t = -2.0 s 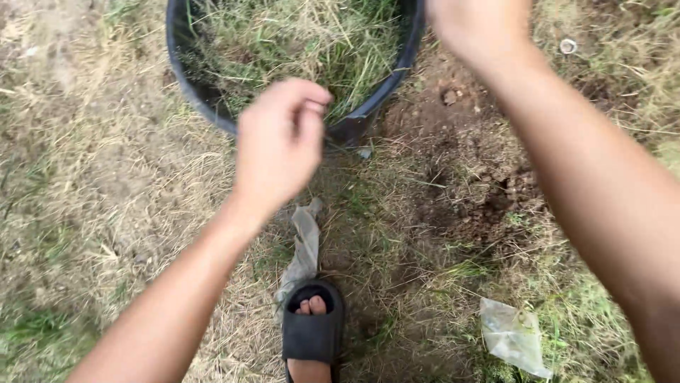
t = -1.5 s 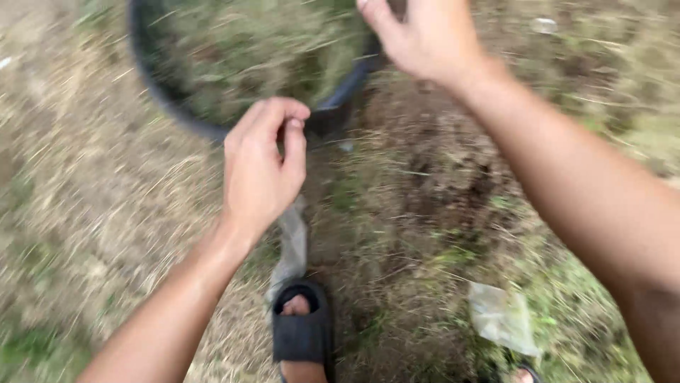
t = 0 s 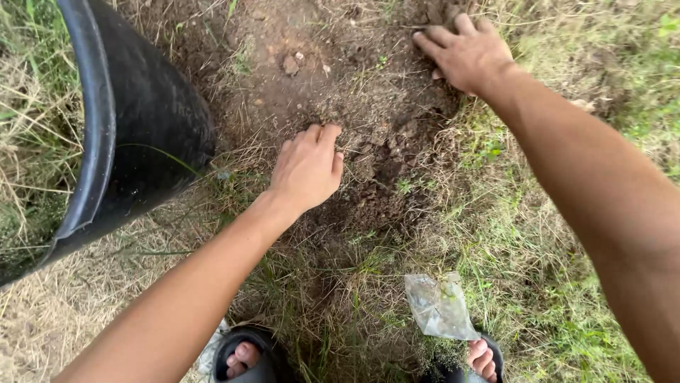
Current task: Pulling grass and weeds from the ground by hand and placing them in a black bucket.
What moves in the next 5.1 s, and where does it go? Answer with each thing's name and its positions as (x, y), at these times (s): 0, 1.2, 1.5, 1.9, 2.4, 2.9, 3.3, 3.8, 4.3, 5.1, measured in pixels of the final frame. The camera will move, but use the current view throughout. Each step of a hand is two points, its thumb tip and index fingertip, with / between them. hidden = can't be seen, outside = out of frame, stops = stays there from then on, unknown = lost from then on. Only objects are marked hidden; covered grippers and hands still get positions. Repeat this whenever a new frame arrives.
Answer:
dry grass clump with brown roots: (452, 43) (496, 22) outside outside outside hidden hidden hidden hidden hidden
left hand: (335, 156)/(332, 130) (328, 148)/(325, 125) (317, 152)/(313, 129) (265, 114)/(254, 84) outside outside (453, 196)/(439, 111) (419, 199)/(419, 153) (377, 196)/(384, 160) (377, 187)/(377, 155)
right hand: (430, 81)/(417, 34) (508, 10)/(533, 29) outside/(552, 12) outside outside outside (585, 118)/(623, 68) (477, 202)/(472, 184) (488, 178)/(498, 142) (566, 182)/(577, 183)

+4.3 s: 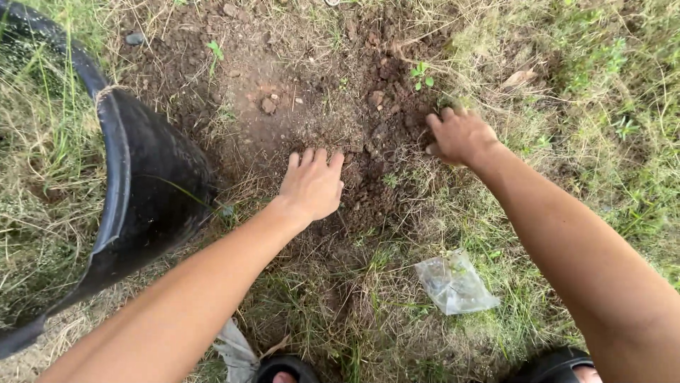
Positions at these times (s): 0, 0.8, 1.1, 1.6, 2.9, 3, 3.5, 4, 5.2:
small green weed with soil clod: hidden (451, 112) (451, 112) (433, 111) (459, 95) (457, 92) (273, 25) hidden hidden
left hand: (336, 185)/(335, 154) (335, 178)/(329, 152) (344, 174)/(340, 146) (352, 172)/(348, 146) (333, 169)/(323, 142) (332, 160)/(317, 130) (170, 125)/(125, 83) outside (407, 148)/(391, 112)
right hand: (430, 146)/(428, 115) (493, 128)/(506, 128) (457, 145)/(458, 104) (444, 118)/(439, 103) (478, 90)/(487, 90) (472, 81)/(481, 80) outside outside (431, 130)/(430, 120)

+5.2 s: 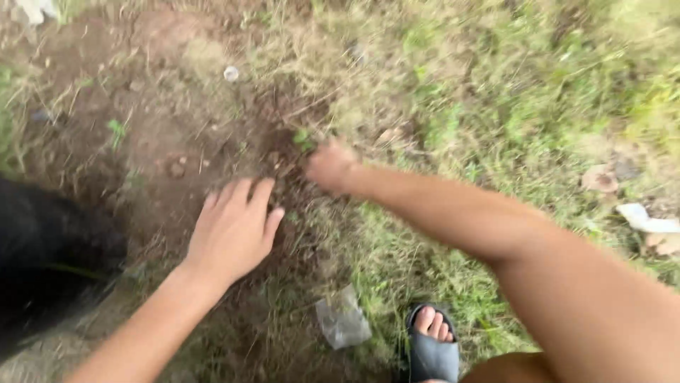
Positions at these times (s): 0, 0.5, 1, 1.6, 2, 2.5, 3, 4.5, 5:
tangled dry grass bunch: hidden hidden hidden (355, 202) (345, 206) (338, 214) (339, 215) hidden outside
left hand: (280, 212)/(267, 182) (249, 228)/(236, 207) (243, 255)/(230, 234) (232, 272)/(223, 251) (241, 268)/(232, 244) (241, 267)/(232, 243) (229, 280)/(221, 257) outside outside
right hand: (330, 184)/(331, 175) (317, 211)/(316, 196) (360, 197)/(343, 178) (359, 209)/(351, 186) (329, 244)/(303, 213) (344, 230)/(339, 221) (345, 234)/(353, 231) unknown

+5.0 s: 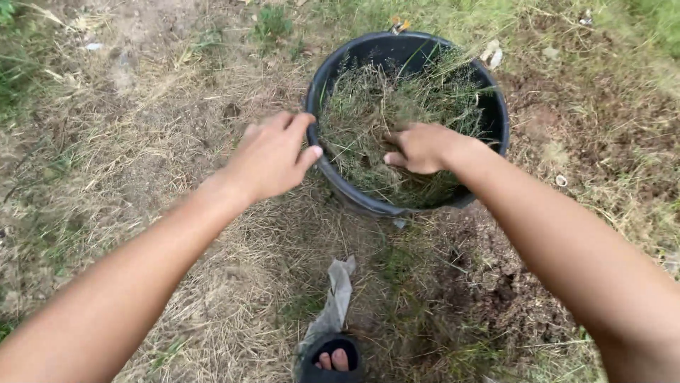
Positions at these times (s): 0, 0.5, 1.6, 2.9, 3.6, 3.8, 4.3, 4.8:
grass tuft with dusty roots: hidden hidden (636, 376) outside outside outside outside (536, 143)
left hand: (320, 147)/(312, 117) (582, 138)/(572, 105) (537, 346)/(527, 315) (547, 347)/(540, 320) (542, 336)/(538, 309) (540, 331)/(537, 302) (552, 251)/(557, 217) (448, 134)/(429, 110)
right hand: (386, 158)/(386, 135) (595, 179)/(577, 167) outside/(613, 355) (584, 382)/outside outside outside outside (527, 135)/(523, 143)

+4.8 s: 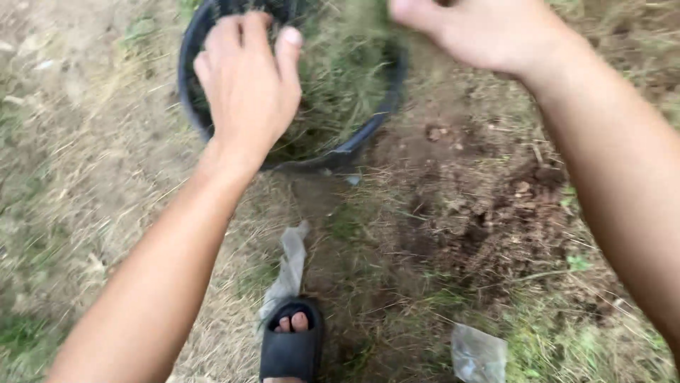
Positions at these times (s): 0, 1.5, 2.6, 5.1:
left hand: (294, 46)/(265, 25) (481, 279)/(494, 261) (454, 265)/(475, 256) (524, 172)/(535, 99)
right hand: (360, 16)/(376, 29) (506, 263)/(527, 229) (516, 275)/(529, 286) (558, 168)/(585, 149)

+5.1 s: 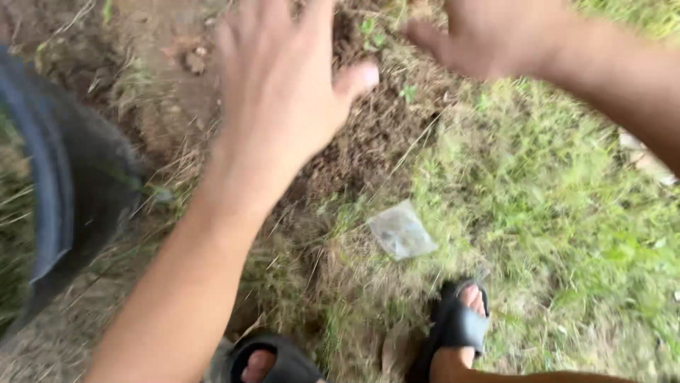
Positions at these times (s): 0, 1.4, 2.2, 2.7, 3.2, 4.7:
thin grass and root bunch: hidden (447, 126) (505, 41) outside hidden hidden
left hand: (380, 70)/outside (427, 201)/(417, 172) (421, 125)/(400, 94) (265, 67)/(193, 6) outside (415, 197)/(406, 173)
right hand: (405, 37)/outside (470, 139)/(474, 143) (521, 31)/(517, 40) outside outside (438, 178)/(462, 165)

